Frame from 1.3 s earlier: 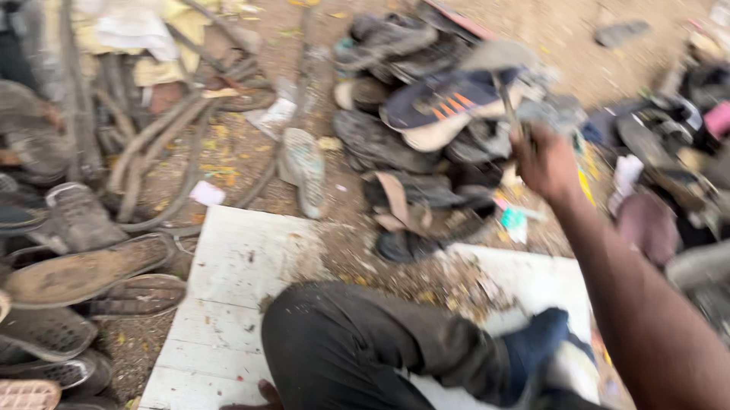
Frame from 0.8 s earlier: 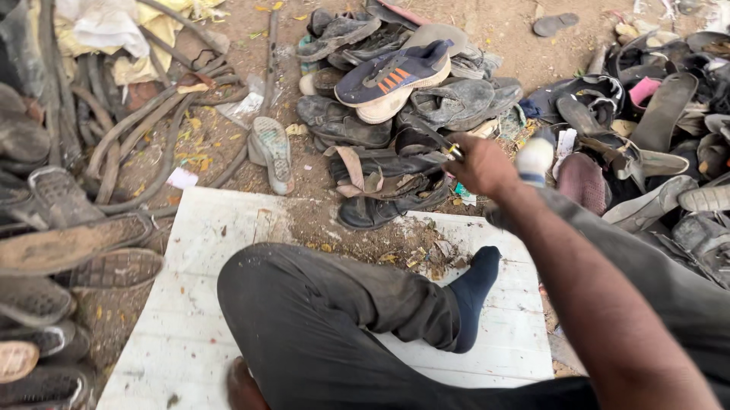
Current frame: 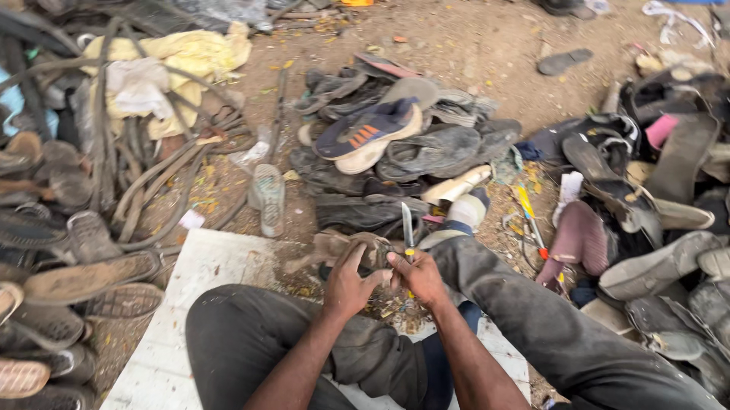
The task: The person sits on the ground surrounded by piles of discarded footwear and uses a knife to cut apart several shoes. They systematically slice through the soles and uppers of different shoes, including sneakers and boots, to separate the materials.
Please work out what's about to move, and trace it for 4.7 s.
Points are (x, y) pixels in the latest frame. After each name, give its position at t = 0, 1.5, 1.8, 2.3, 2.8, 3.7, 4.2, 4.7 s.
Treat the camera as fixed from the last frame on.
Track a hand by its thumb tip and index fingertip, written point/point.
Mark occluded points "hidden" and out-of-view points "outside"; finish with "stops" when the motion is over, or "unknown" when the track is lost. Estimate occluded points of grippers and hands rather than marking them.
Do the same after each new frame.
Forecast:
knife with yellow handle: (408, 237) (399, 254) (463, 256) (441, 264) (466, 266) (421, 275) (413, 275) hidden
brown sandal sole: (371, 255) (360, 257) (415, 271) (401, 270) (408, 286) hidden hidden hidden
tan sandal upper with straps: (333, 251) (294, 205) (281, 223) (330, 230) (324, 233) (333, 234) (271, 183) hidden
left hand: (389, 272)/(364, 239) (239, 188)/(253, 201) (216, 209)/(235, 225) (341, 239)/(335, 243) (308, 224)/(301, 218) (282, 237)/(287, 208) (248, 203)/(246, 201) (477, 275)/(486, 260)
right hand: (387, 254)/(386, 263) (367, 271)/(371, 279) (428, 271)/(429, 269) (413, 266)/(416, 272) (436, 282)/(440, 284) (403, 291)/(404, 299) (396, 285)/(394, 294) (404, 293)/(409, 291)

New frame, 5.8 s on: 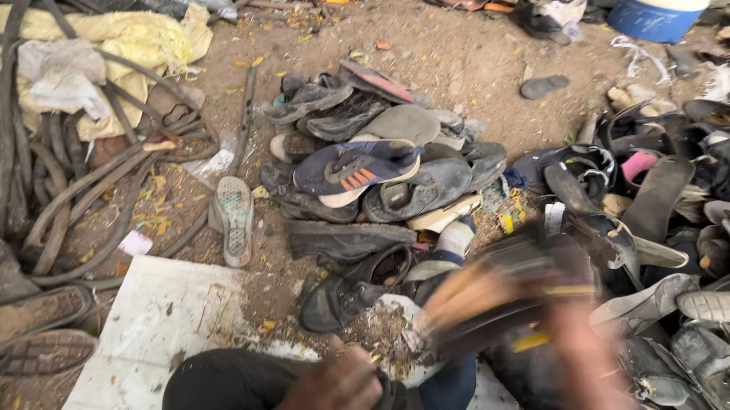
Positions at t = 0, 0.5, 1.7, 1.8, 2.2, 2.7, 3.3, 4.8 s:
knife with yellow handle: hidden (436, 332) (408, 311) (397, 273) (386, 256) (360, 283) (356, 278) (390, 341)
dusty black leather shoe: (354, 289) (358, 276) (326, 92) stops
pale grey sandal with patterned sole: (233, 220) (233, 220) (277, 253) (307, 256) (350, 304) (347, 290) (338, 281) (272, 309)
left hand: (358, 391)/(363, 366) (366, 307)/(355, 264) (278, 284)/(295, 270) (310, 303)/(319, 287) (334, 324)/(340, 308) (333, 296)/(331, 288) (323, 274)/(321, 286) (262, 256)/(270, 274)
right hand: (478, 330)/(482, 319) (430, 336)/(427, 327) (394, 325)/(396, 323) (382, 297)/(384, 297) (358, 285)/(373, 268) (341, 294)/(340, 303) (340, 294)/(346, 299) (376, 333)/(376, 339)

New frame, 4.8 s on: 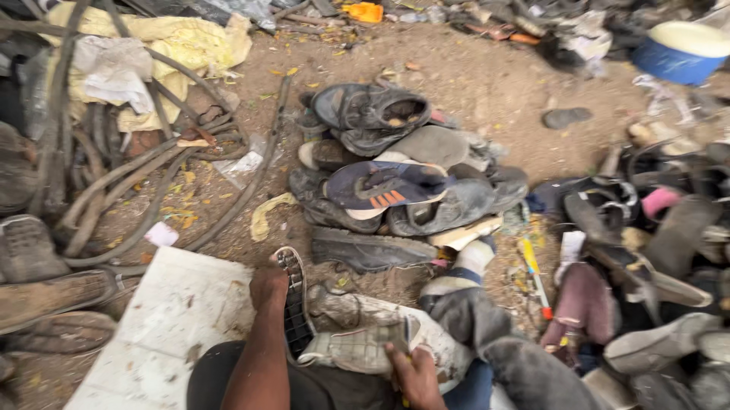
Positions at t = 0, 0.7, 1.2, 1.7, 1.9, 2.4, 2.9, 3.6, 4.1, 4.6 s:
knife with yellow handle: (406, 347) (421, 348) (431, 348) (426, 361) (426, 361) (451, 383) (416, 364) (365, 306) (364, 311) (375, 341)
pale grey sandal with patterned sole: (297, 305) (334, 277) hidden hidden hidden hidden hidden hidden hidden hidden
dark grey lace-up shoe: (372, 249) (372, 249) (372, 249) (369, 249) (365, 293) (378, 299) (372, 293) (366, 278) (366, 273) (376, 278)
left hand: (288, 254)/(293, 273) (291, 245)/(302, 250) (252, 271)/(243, 258) (327, 262)/(329, 245) (307, 291)/(305, 280) (354, 312)/(344, 299) (355, 312)/(355, 306) (357, 320)/(358, 316) (355, 320)/(358, 321) (360, 320)/(358, 313)
right hand: (392, 339)/(391, 345) (544, 375)/(556, 359) (425, 368)/(424, 362) (423, 385)/(419, 370) (425, 374)/(417, 372) (446, 398)/(442, 365) (424, 381)/(416, 368) (388, 331)/(385, 327) (381, 355)/(380, 334) (383, 360)/(382, 340)

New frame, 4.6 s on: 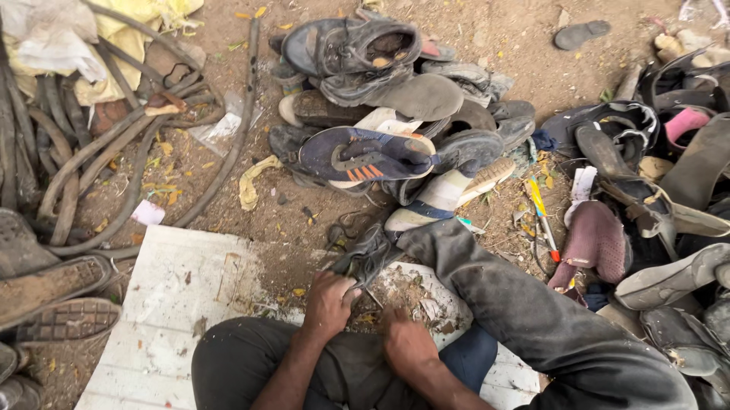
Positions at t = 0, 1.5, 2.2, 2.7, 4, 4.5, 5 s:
knife with yellow handle: (376, 302) (368, 376) (377, 404) (442, 326) (406, 277) (391, 251) (397, 276)
dark grey lace-up shoe: (365, 257) (390, 267) (393, 280) (333, 222) (335, 280) (335, 261) (340, 259)
left hand: (357, 290)/(354, 282) (398, 298)/(402, 300) (379, 325)/(376, 324) (389, 253)/(384, 249) (393, 234)/(386, 237) (385, 249)/(373, 252) (376, 237)/(372, 237)
right hand: (386, 320)/(384, 300) (364, 346)/(360, 356) (403, 395)/(413, 405) (444, 336)/(446, 351) (407, 286)/(409, 285) (397, 267)/(399, 273) (389, 271)/(391, 261)

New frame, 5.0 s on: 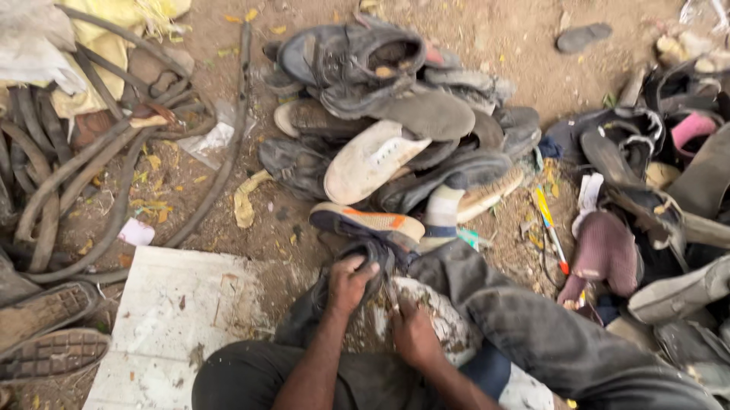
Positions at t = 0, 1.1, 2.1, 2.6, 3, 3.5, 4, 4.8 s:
knife with yellow handle: (395, 302) (372, 307) (373, 308) (360, 357) (369, 337) (391, 324) (384, 388) (378, 380)
dark grey lace-up shoe: (336, 287) (334, 289) (345, 297) (344, 293) (354, 286) (364, 291) (360, 287) (353, 291)
left hand: (373, 262)/(368, 260) (356, 257)/(357, 259) (368, 297)/(365, 290) (358, 281)/(359, 277) (357, 308)/(333, 283) (381, 287)/(360, 288) (370, 278)/(363, 284) (327, 274)/(338, 272)
right hand: (387, 297)/(388, 286) (376, 323)/(376, 322) (376, 323)/(382, 323) (364, 363)/(372, 358) (371, 346)/(380, 343) (393, 340)/(403, 339) (382, 393)/(391, 393) (371, 398)/(374, 400)

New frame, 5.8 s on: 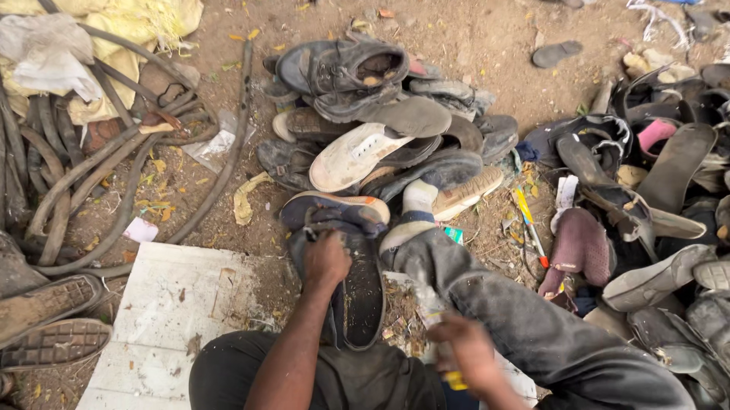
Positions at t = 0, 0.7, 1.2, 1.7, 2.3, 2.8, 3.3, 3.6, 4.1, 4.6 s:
knife with yellow handle: (439, 330) (393, 311) (363, 298) (371, 328) hidden hidden (363, 282) (359, 288) (362, 300) (382, 313)
dark grey lace-up shoe: (344, 285) (344, 287) (347, 280) (350, 271) (343, 277) (338, 291) (341, 292) (344, 295) (354, 298) (352, 303)
left hand: (348, 259)/(341, 247) (336, 254)/(331, 249) (335, 252)/(332, 243) (329, 249)/(325, 239) (345, 282)/(346, 251) (326, 282)/(303, 249) (350, 302)/(336, 272) (341, 310)/(324, 295) (332, 321)/(327, 320) (350, 360)/(346, 362)
right hand: (454, 329)/(440, 340) (353, 261)/(356, 264) (362, 302)/(363, 296) (374, 340)/(375, 324) (392, 332)/(401, 333) (366, 298)/(364, 284) (371, 294)/(372, 281) (370, 303)/(369, 286) (379, 321)/(373, 304) (408, 335)/(387, 304)

